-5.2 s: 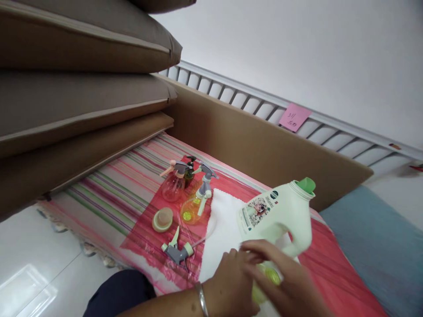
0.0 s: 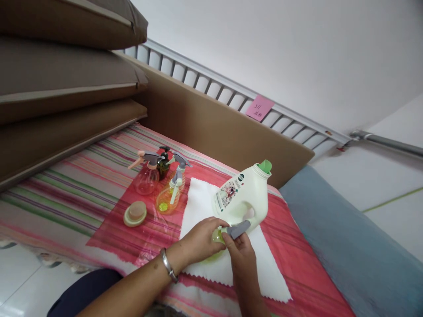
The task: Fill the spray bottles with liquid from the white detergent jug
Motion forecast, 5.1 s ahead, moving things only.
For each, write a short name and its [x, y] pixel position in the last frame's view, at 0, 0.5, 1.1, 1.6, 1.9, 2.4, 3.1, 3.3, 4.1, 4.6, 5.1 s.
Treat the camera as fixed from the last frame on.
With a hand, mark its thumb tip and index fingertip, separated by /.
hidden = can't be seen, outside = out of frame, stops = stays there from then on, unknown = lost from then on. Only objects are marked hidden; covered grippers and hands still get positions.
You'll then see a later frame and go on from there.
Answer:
pale green spray bottle body: [213, 244] [214, 240] [216, 241] [217, 241] [216, 242] [218, 241] [218, 239] [220, 240] [214, 248] [209, 251] [209, 252]
gray and pale green spray head with tube: [236, 230] [236, 231] [232, 230] [235, 231] [231, 234] [231, 226] [226, 230] [225, 229] [231, 227] [228, 227] [228, 230]
left hand: [223, 245]/[230, 228] [229, 242]/[229, 232] [227, 245]/[227, 229] [229, 250]/[225, 225] [229, 250]/[226, 226] [233, 248]/[225, 229] [233, 242]/[225, 230] [238, 246]/[224, 233] [235, 246]/[229, 233] [235, 255]/[230, 231] [233, 249]/[231, 233]
right hand: [225, 231]/[227, 226] [240, 243]/[243, 236] [232, 235]/[233, 238] [237, 234]/[232, 231] [232, 238]/[226, 235] [229, 234]/[232, 231] [232, 234]/[231, 236] [233, 237]/[232, 238] [235, 234]/[233, 234] [232, 235]/[230, 234] [231, 238]/[229, 235]

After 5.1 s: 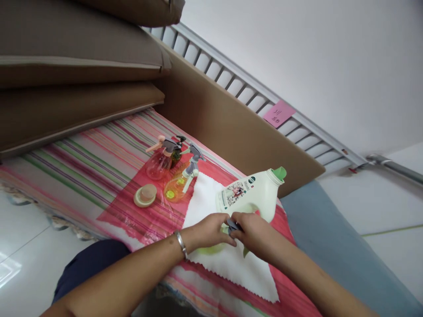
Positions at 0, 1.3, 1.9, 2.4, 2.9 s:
left hand: [236, 244]/[236, 230] [236, 252]/[234, 235] [232, 253]/[232, 238] [232, 251]/[231, 237] [235, 254]/[231, 236]

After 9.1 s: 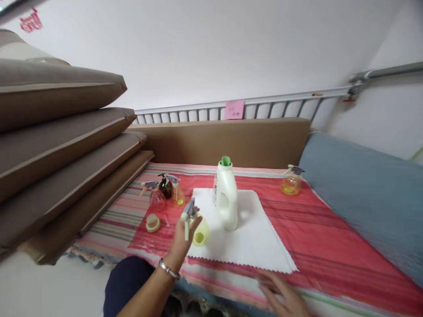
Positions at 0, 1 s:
pale green spray bottle body: [199, 232] [205, 240]
gray and pale green spray head with tube: [190, 212] [200, 217]
left hand: [199, 216]/[196, 208] [208, 226]/[207, 218]

